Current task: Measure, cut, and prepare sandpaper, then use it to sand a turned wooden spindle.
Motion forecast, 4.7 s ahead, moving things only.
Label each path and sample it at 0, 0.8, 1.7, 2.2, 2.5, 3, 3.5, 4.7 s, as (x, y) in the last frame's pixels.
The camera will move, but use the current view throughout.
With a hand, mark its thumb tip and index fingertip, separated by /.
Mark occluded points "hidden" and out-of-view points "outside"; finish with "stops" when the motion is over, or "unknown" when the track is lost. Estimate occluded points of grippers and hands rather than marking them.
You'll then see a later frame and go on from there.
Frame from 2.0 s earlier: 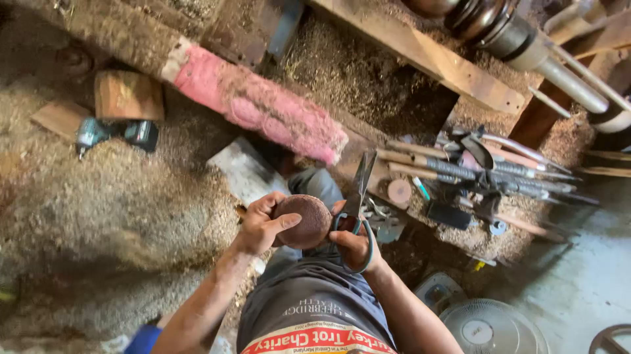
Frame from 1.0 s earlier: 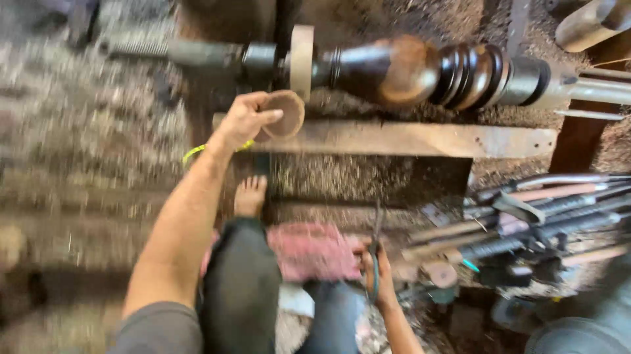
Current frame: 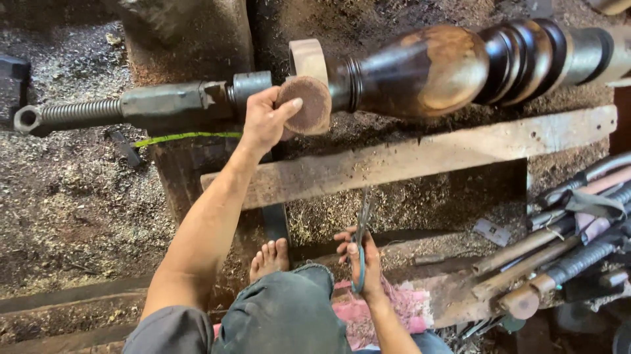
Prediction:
teal-handled scissors: (359, 239) (396, 308) (398, 315) (395, 312) (390, 312) (387, 308) (380, 299) (390, 306)
brown sandpaper disc: (304, 104) (418, 237) (422, 265) (410, 260) (413, 266) (412, 267) (405, 265) (400, 274)
yellow measuring tape: (187, 136) (352, 198) (369, 205) (370, 194) (375, 196) (375, 195) (368, 190) (363, 215)
left hand: (299, 102)/(300, 97) (415, 240)/(417, 232) (418, 272)/(420, 266) (398, 271)/(387, 262) (402, 276)/(399, 272) (399, 276)/(397, 272) (395, 275)/(388, 271) (389, 284)/(375, 277)
right hand: (351, 242)/(348, 230) (378, 335)/(385, 273) (385, 342)/(392, 280) (384, 342)/(389, 280) (379, 342)/(390, 284) (376, 323)/(373, 293) (372, 314)/(365, 285) (385, 317)/(372, 288)

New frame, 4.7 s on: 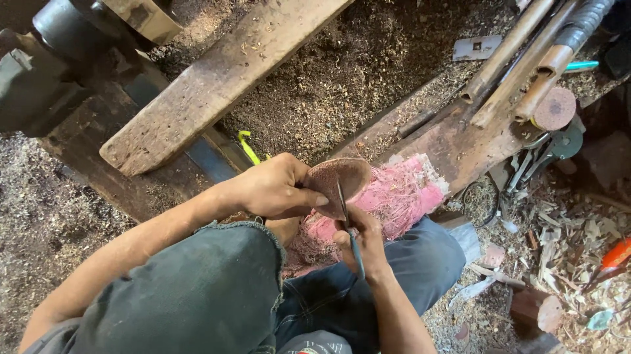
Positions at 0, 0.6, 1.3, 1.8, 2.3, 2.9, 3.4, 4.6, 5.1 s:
teal-handled scissors: (348, 222) (346, 224) (347, 237) (347, 235) (344, 233) (368, 236) (384, 241) (436, 182) (436, 182)
brown sandpaper disc: (337, 184) (336, 192) (338, 212) (337, 215) (333, 220) (343, 239) (362, 224) (335, 174) (137, 58)
brown half-round sandpaper piece: hidden hidden hidden hidden hidden (324, 218) hidden hidden (201, 212)
yellow measuring tape: (248, 148) (259, 159) (284, 165) (276, 169) (280, 179) (282, 178) (268, 171) (213, 206) (226, 212)
left hand: (321, 202)/(310, 203) (323, 209)/(315, 209) (331, 210)/(327, 217) (330, 217)/(316, 222) (327, 223)/(326, 225) (324, 215)/(325, 220) (323, 232)/(326, 220) (174, 200)/(160, 190) (133, 71)/(138, 69)
right hand: (334, 238)/(331, 213) (331, 234)/(332, 220) (339, 263)/(341, 211) (334, 253)/(330, 226) (332, 255)/(330, 220) (358, 247)/(355, 253) (390, 246)/(372, 267) (351, 187)/(348, 187) (164, 65)/(163, 63)

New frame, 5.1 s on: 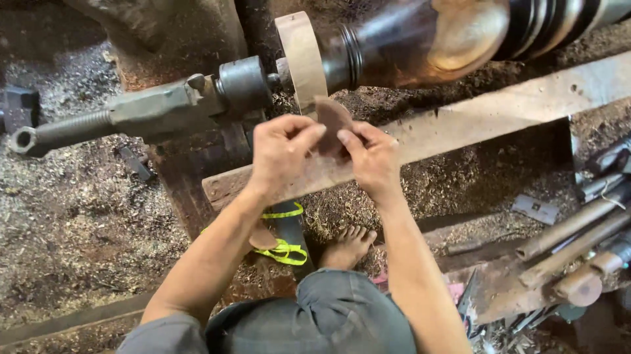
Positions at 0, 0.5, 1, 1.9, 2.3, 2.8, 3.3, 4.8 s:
brown sandpaper disc: (332, 124) (305, 72) (300, 67) (301, 71) (304, 63) (306, 68) (305, 64) (515, 322)
left hand: (320, 129)/(321, 127) (297, 82)/(294, 82) (298, 91)/(287, 76) (302, 102)/(288, 53) (309, 96)/(294, 43) (307, 99)/(294, 52) (312, 99)/(296, 43) (510, 340)/(532, 319)
right hand: (343, 134)/(339, 129) (320, 79)/(326, 74) (319, 75)/(321, 74) (317, 76)/(322, 55) (322, 77)/(312, 56) (321, 81)/(315, 60) (320, 76)/(313, 55) (505, 324)/(505, 313)

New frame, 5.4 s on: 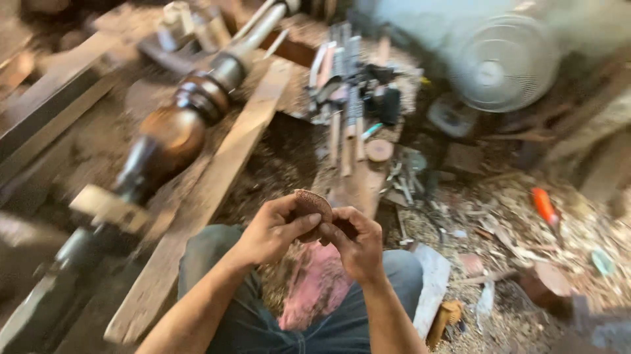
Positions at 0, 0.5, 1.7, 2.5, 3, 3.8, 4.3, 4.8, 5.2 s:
teal-handled scissors: (359, 187) (359, 187) (359, 187) (359, 187) (359, 187) (359, 187) (359, 187) (359, 187) (363, 220)
brown sandpaper disc: (313, 213) (365, 212) (355, 199) (350, 205) (349, 210) (348, 201) (354, 198) (351, 202) (338, 190)
left hand: (317, 217)/(325, 216) (356, 208)/(355, 212) (350, 197)/(350, 204) (346, 204)/(343, 194) (341, 199)/(338, 200) (337, 196)/(342, 189) (336, 200)/(349, 200) (349, 209)/(349, 203) (341, 196)/(344, 188)
right hand: (322, 230)/(321, 218) (379, 208)/(375, 208) (382, 203)/(371, 201) (363, 211)/(359, 209) (359, 213)/(357, 213) (364, 209)/(360, 203) (364, 198)/(365, 192) (370, 195)/(378, 175) (372, 231)/(374, 215)

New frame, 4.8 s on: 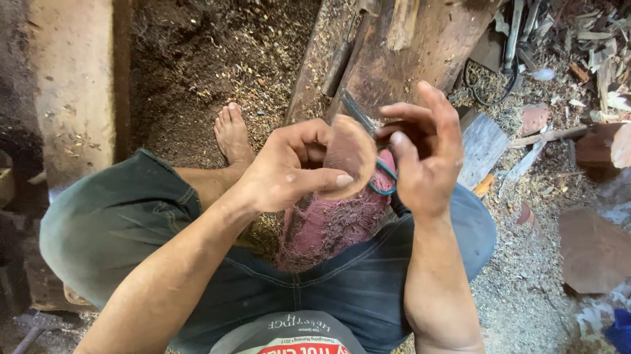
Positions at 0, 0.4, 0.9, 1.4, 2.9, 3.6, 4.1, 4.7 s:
teal-handled scissors: (375, 140) (371, 149) (374, 145) (330, 182) (341, 200) (343, 209) (338, 201) (341, 211)
brown sandpaper disc: (349, 156) (322, 145) (282, 144) (274, 151) (289, 170) (298, 181) (300, 186) (295, 186)
left hand: (345, 178)/(345, 157) (327, 164)/(336, 139) (295, 160)/(297, 132) (291, 162)/(300, 159) (306, 191)/(320, 181) (309, 202)/(323, 191) (312, 205)/(325, 198) (310, 210)/(319, 200)
right hand: (392, 136)/(421, 91) (383, 161)/(392, 132) (377, 172)/(388, 137) (327, 228)/(332, 135) (318, 244)/(351, 174) (317, 264)/(346, 175) (309, 260)/(338, 168) (321, 262)/(346, 182)

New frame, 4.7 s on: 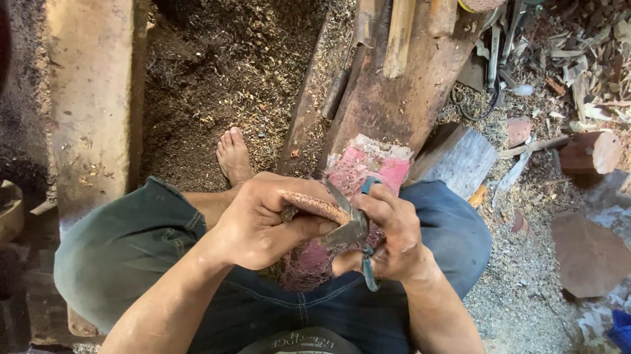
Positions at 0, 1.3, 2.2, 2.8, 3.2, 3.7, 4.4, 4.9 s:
teal-handled scissors: (358, 228) (360, 223) (375, 214) (411, 197) (428, 203) (357, 213) (355, 219) (349, 216)
brown sandpaper disc: (315, 206) (323, 208) (326, 210) (327, 211) (343, 192) (318, 198) (308, 206) (304, 206)
left hand: (330, 229)/(340, 219) (331, 231)/(353, 224) (330, 232)/(340, 222) (327, 236)/(345, 199) (343, 205)/(352, 202) (329, 203)/(340, 194) (328, 217)/(332, 209) (325, 217)/(329, 209)
right hand: (338, 278)/(361, 199) (337, 275)/(355, 194) (356, 250)/(366, 221) (369, 215)/(387, 179) (374, 208)/(402, 179) (336, 276)/(353, 184) (331, 283)/(351, 198) (325, 281)/(350, 188)

